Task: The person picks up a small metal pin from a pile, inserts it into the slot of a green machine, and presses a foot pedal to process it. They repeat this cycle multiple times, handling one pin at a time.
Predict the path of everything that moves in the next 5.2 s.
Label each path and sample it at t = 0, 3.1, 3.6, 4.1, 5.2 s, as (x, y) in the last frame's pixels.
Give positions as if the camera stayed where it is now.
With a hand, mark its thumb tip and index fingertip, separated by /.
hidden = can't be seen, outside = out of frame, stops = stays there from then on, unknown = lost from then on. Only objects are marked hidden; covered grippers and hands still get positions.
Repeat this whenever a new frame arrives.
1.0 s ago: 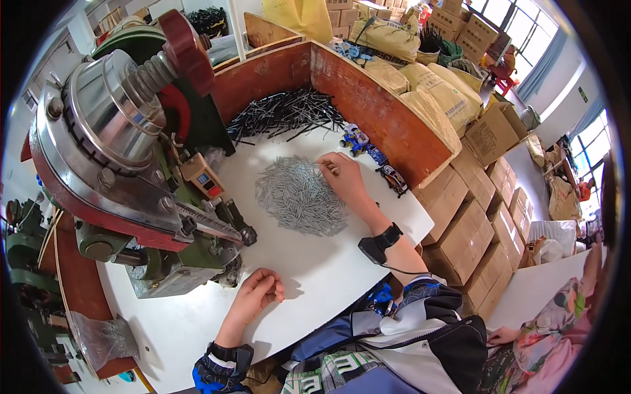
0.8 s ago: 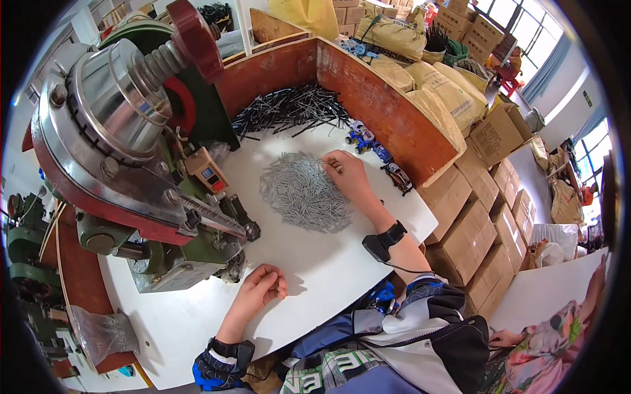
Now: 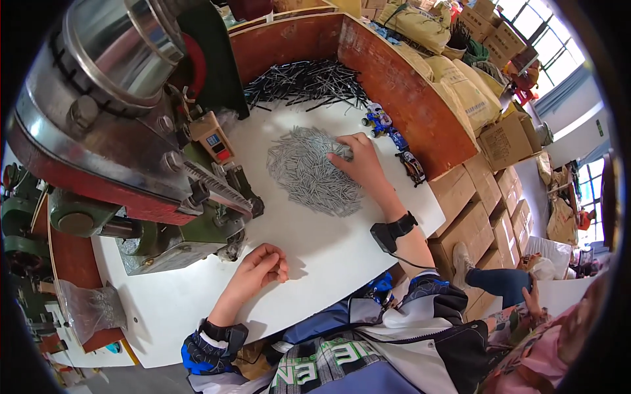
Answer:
right hand: (333, 157)/(341, 142) (340, 149)/(339, 141) (344, 146)/(338, 139) (341, 147)/(338, 142) (332, 153)/(334, 148)

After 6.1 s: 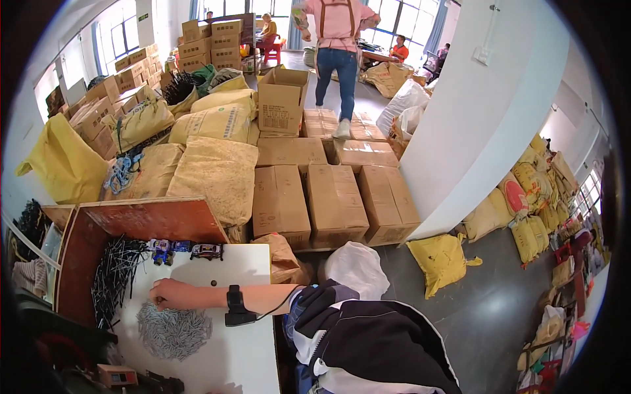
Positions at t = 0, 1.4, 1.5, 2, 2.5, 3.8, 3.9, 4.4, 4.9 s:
right hand: (162, 311)/(160, 304) (170, 313)/(165, 299) (170, 315)/(164, 300) (175, 314)/(170, 304) (175, 312)/(171, 303) (169, 310)/(169, 304) (169, 310)/(169, 304) (164, 308)/(166, 302) (174, 311)/(168, 300)

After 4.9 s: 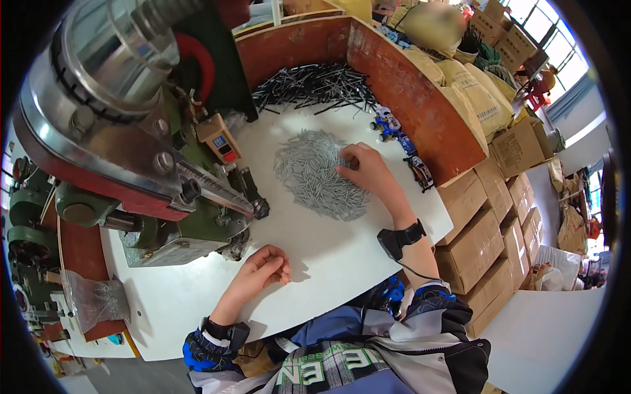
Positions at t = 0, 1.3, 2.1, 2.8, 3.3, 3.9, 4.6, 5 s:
right hand: (339, 166)/(345, 154) (341, 168)/(341, 157) (341, 162)/(341, 151) (344, 164)/(343, 156) (344, 164)/(343, 154) (340, 167)/(344, 152) (352, 150)/(354, 140) (356, 144)/(355, 136)

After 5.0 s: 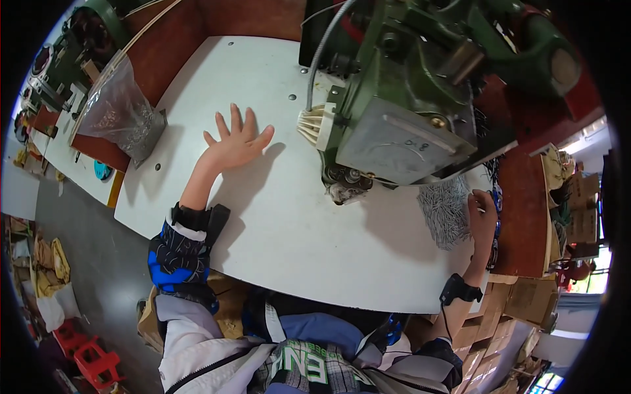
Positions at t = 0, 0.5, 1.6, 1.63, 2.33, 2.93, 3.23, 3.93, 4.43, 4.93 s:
left hand: (272, 135)/(246, 112) (250, 99)/(262, 107) (245, 106)/(266, 107) (246, 106)/(268, 108) (256, 118)/(273, 116) (256, 122)/(270, 119) (246, 124)/(261, 119) (240, 122)/(250, 118) (232, 122)/(244, 119) (235, 124)/(247, 119)
right hand: (474, 197)/(475, 191) (467, 198)/(468, 192) (453, 197)/(440, 182) (455, 196)/(440, 182) (461, 186)/(439, 174) (418, 218)/(396, 209) (398, 224)/(381, 221) (397, 223)/(381, 221) (394, 225)/(379, 224) (394, 226)/(383, 228)

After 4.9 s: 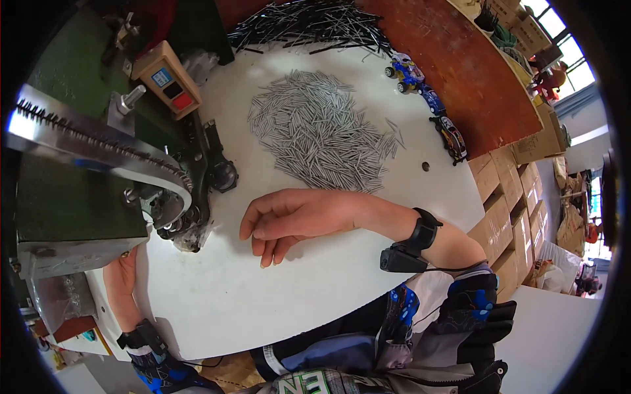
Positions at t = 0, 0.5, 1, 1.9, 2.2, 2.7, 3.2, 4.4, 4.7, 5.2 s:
left hand: (111, 240)/(117, 226) (112, 234)/(118, 221) (115, 236)/(121, 226) (119, 230)/(123, 221) (118, 233)/(122, 225) (116, 233)/(122, 225) (119, 229)/(127, 222) (120, 232)/(124, 224) (119, 234)/(121, 224) (116, 235)/(120, 225)
right hand: (257, 236)/(252, 244) (322, 158)/(355, 137) (348, 83)/(355, 88) (366, 64)/(344, 73) (376, 62)/(340, 73) (387, 86)/(362, 86) (422, 79)/(386, 82) (384, 65)/(358, 67) (382, 61)/(349, 69) (381, 64)/(347, 71)

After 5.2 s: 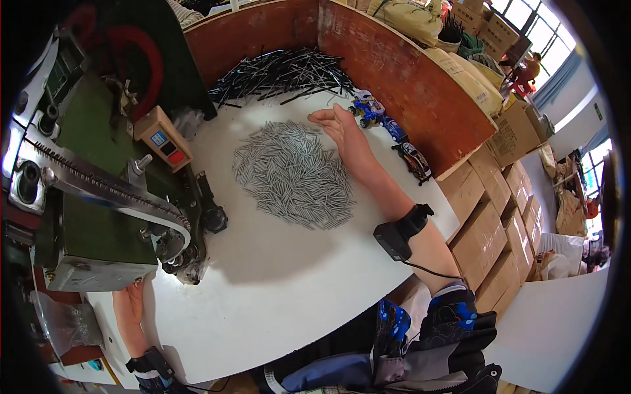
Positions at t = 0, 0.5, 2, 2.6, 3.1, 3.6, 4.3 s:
left hand: (122, 271)/(125, 262) (120, 274)/(125, 265) (115, 271)/(123, 264) (119, 276)/(123, 267) (118, 259)/(127, 252) stops
right hand: (340, 105)/(313, 115) (337, 107)/(313, 116) (306, 131)/(307, 124) (311, 136)/(311, 129) (290, 162)/(288, 153) (295, 158)/(293, 136) (310, 147)/(321, 135)

